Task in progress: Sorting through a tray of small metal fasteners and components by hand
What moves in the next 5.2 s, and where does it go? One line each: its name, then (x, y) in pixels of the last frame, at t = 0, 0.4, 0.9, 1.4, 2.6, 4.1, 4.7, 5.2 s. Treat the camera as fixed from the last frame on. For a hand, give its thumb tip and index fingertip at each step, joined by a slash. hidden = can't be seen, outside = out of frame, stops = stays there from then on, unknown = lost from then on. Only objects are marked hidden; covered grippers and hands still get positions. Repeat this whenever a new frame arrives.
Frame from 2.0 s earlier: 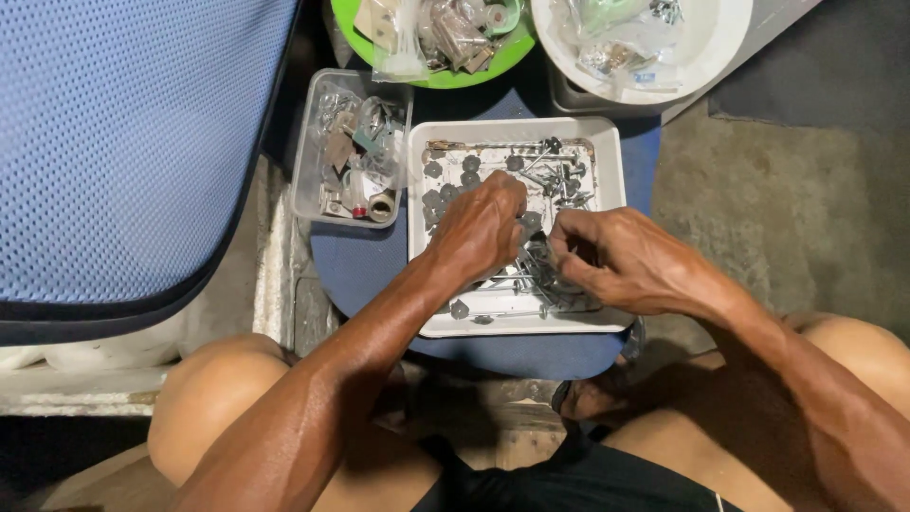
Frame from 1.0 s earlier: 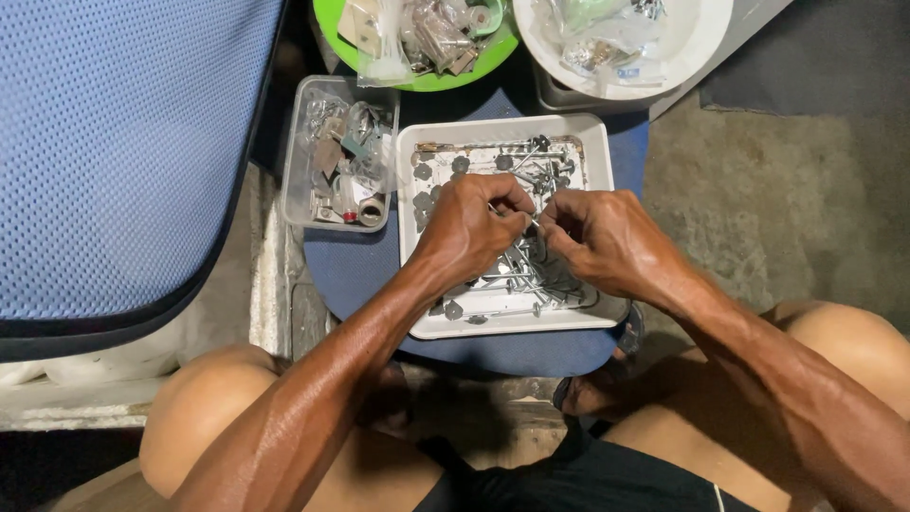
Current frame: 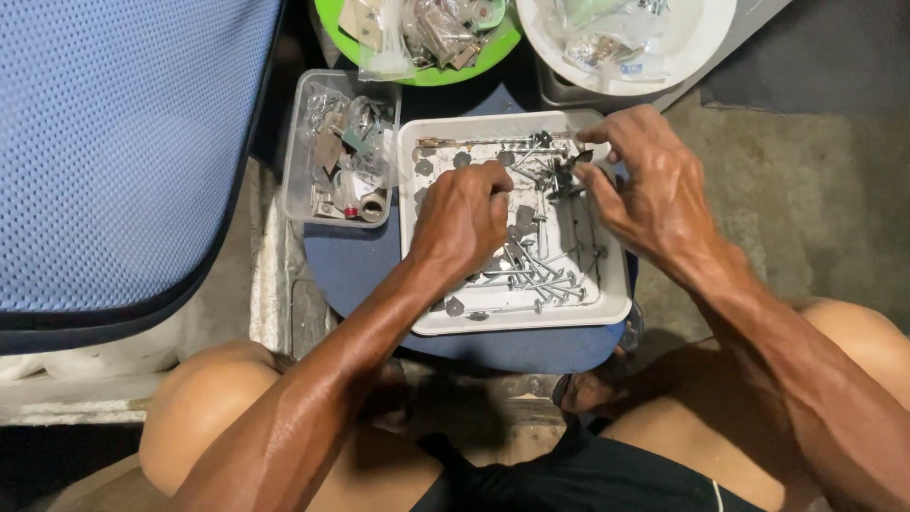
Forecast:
silver roofing nail: hidden hidden (563, 239) (554, 210) (542, 202) hidden hidden hidden
silver roofing nail: hidden hidden hidden hidden hidden (530, 212) (528, 198) (546, 189)
left hand: (501, 205)/(512, 197) (449, 217)/(458, 206) (473, 198)/(470, 189) (503, 194)/(511, 190) (528, 204)/(539, 195) (497, 204)/(508, 199) (516, 197)/(530, 192) (502, 206)/(518, 194)
right hand: (578, 168)/(580, 143) (582, 255)/(569, 254) (593, 263)/(589, 243) (574, 226)/(575, 221) (564, 207)/(571, 198) (547, 225)/(555, 231) (537, 215)/(538, 195) (562, 207)/(564, 190)

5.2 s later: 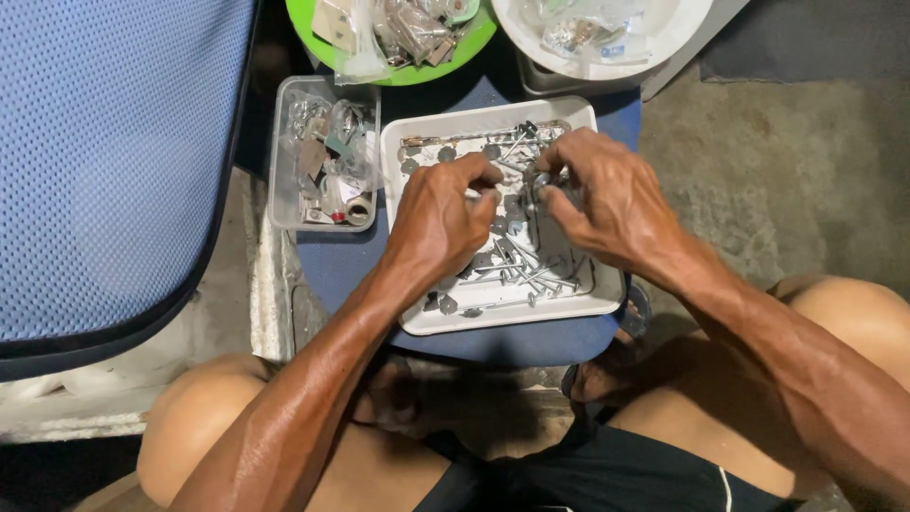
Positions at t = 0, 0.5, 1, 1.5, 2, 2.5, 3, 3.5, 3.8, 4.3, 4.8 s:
silver roofing nail: hidden hidden (539, 253) (533, 247) (525, 208) hidden hidden hidden hidden hidden hidden
silver roofing nail: hidden hidden hidden hidden hidden hidden (534, 260) (522, 232) (519, 225) (512, 211) (516, 181)
left hand: (487, 197)/(503, 183) (458, 244)/(460, 245) (488, 212)/(491, 211) (497, 216)/(501, 219) (507, 216)/(514, 218) (468, 265)/(470, 266) (474, 253)/(466, 258) (495, 229)/(495, 226) (494, 231)/(499, 228) (489, 212)/(500, 212) (500, 187)/(507, 174)
right hand: (549, 194)/(550, 176) (555, 264)/(534, 257) (552, 252)/(532, 246) (549, 248)/(548, 245) (553, 220)/(557, 219) (546, 272)/(525, 263) (553, 269)/(557, 267) (540, 243)/(559, 248) (540, 230)/(553, 242) (523, 221)/(529, 230) (524, 201)/(520, 204)

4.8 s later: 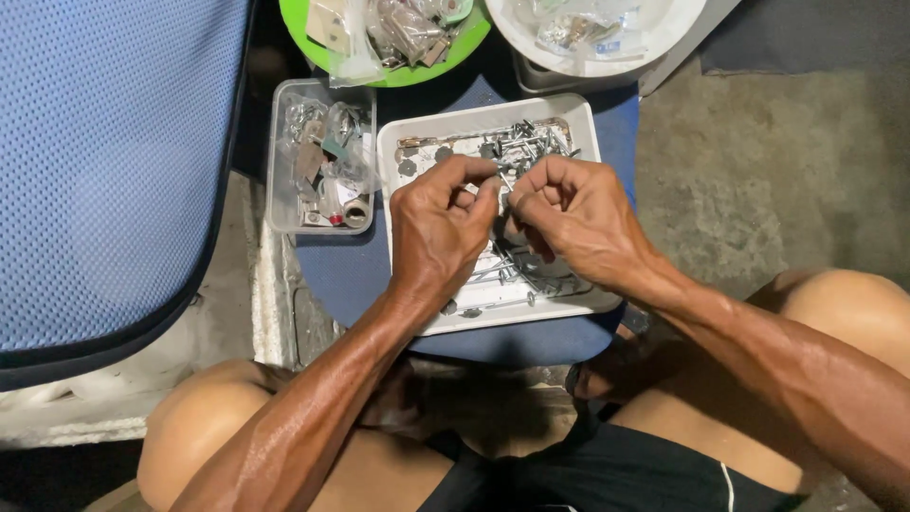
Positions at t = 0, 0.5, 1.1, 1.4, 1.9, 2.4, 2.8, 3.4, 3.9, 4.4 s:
silver roofing nail: (506, 182) (505, 178) (536, 172) hidden hidden hidden hidden hidden hidden hidden
dark rubber washer: hidden hidden hidden hidden hidden (482, 208) (478, 201) (488, 201) (493, 188) (506, 202)
left hand: (490, 188)/(498, 175) (483, 187)/(492, 173) (459, 199)/(469, 195) (457, 229)/(461, 231) (481, 237)/(483, 230) (470, 213)/(474, 189) (474, 206)/(479, 195) (481, 205)/(489, 196) (480, 198)/(493, 185) (490, 211)/(502, 199)
right hand: (515, 202)/(512, 205) (511, 203)/(504, 175) (533, 191)/(551, 173) (545, 210)/(556, 193) (543, 219)/(556, 206) (532, 262)/(542, 256) (550, 250)/(547, 245) (529, 240)/(525, 243) (526, 213)/(501, 183) (521, 209)/(521, 203)

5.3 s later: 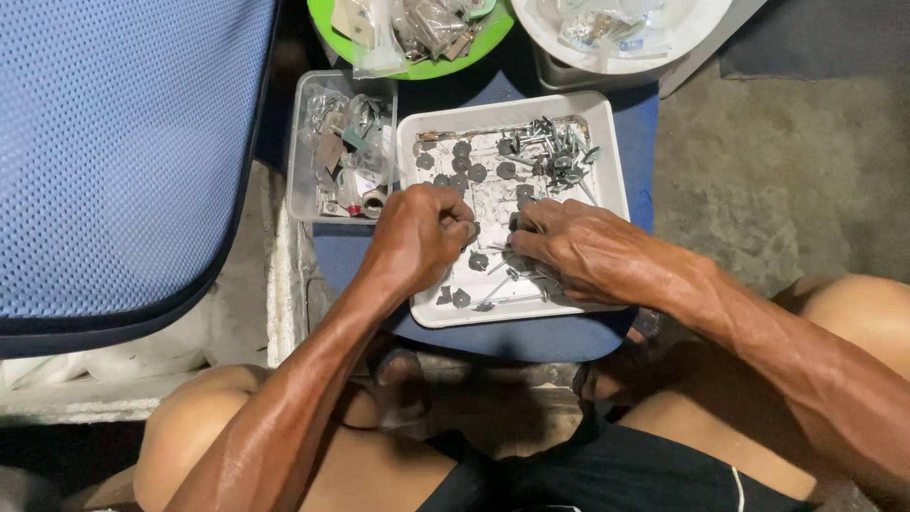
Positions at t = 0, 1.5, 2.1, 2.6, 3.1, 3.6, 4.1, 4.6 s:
silver roofing nail: hidden (503, 216) (501, 218) (503, 207) (512, 189) (567, 144) hidden hidden
dark rubber washer: (475, 228) (487, 212) (486, 208) (493, 195) (512, 186) (580, 140) hidden hidden
left hand: (461, 229)/(469, 233) (470, 216)/(480, 212) (471, 213)/(485, 209) (481, 204)/(495, 195) (496, 194)/(513, 186) (469, 232)/(469, 239) (469, 262)/(479, 258) (439, 239)/(448, 235)
right hand: (544, 260)/(506, 251) (534, 228)/(533, 234) (527, 227)/(525, 234) (518, 225)/(518, 218) (518, 194)/(518, 179) (579, 149)/(588, 117) (536, 256)/(513, 253) (558, 226)/(553, 212)

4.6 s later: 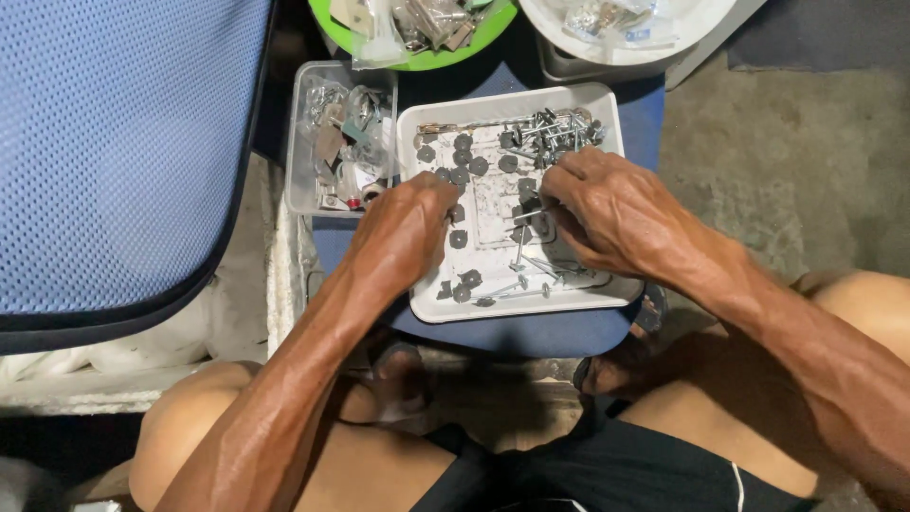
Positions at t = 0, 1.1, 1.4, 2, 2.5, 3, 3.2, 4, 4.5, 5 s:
dark rubber washer: hidden hidden hidden hidden hidden (482, 196) (486, 191) (521, 211) hidden hidden
silver roofing nail: hidden hidden hidden hidden hidden hidden hidden hidden (531, 259) (547, 241)
left hand: (440, 232)/(449, 228) (493, 212)/(497, 213) (501, 220)/(511, 217) (476, 200)/(486, 194) (439, 236)/(451, 226) (466, 197)/(471, 191) (469, 195)/(476, 186) (506, 219)/(521, 202) (509, 244)/(515, 241) (499, 206)/(508, 200)
right hand: (560, 219)/(556, 205) (538, 223)/(539, 227) (536, 215)/(527, 206) (559, 177)/(575, 147) (529, 273)/(514, 267) (533, 233)/(521, 223) (532, 227)/(516, 220) (545, 218)/(537, 206) (571, 291)/(540, 264) (567, 254)/(560, 247)

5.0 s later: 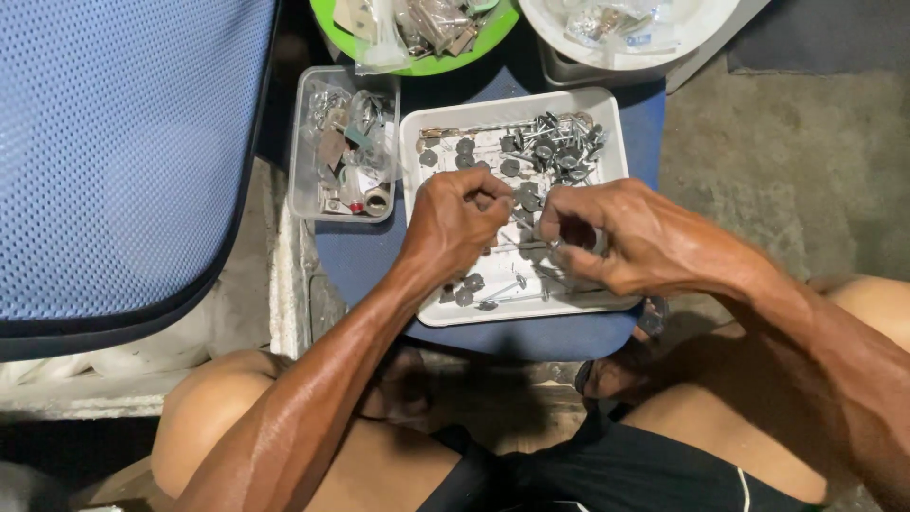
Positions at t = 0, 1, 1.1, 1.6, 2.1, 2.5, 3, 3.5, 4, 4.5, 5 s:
silver roofing nail: (549, 245) (540, 211) (538, 210) hidden hidden hidden hidden hidden hidden hidden hidden
dark rubber washer: (513, 203) (539, 208) (537, 208) hidden hidden hidden hidden hidden hidden hidden hidden
silver roofing nail: hidden hidden hidden hidden hidden (530, 212) (525, 211) (543, 195) (545, 204) (540, 213) hidden
left hand: (501, 209)/(510, 204) (519, 217)/(534, 207) (523, 209)/(534, 196) (445, 211)/(455, 202) (456, 200)/(458, 202) (489, 199)/(497, 201) (509, 205)/(519, 207) (509, 191)/(518, 186) (512, 196)/(523, 193) (522, 217)/(537, 212) (446, 201)/(453, 193)
right hand: (569, 257)/(563, 250) (557, 219)/(557, 207) (562, 222)/(558, 210) (602, 280)/(594, 267) (577, 236)/(577, 226) (543, 220)/(547, 225) (536, 224)/(544, 226) (533, 215)/(521, 176) (544, 236)/(523, 191) (555, 229)/(559, 214) (565, 288)/(561, 275)

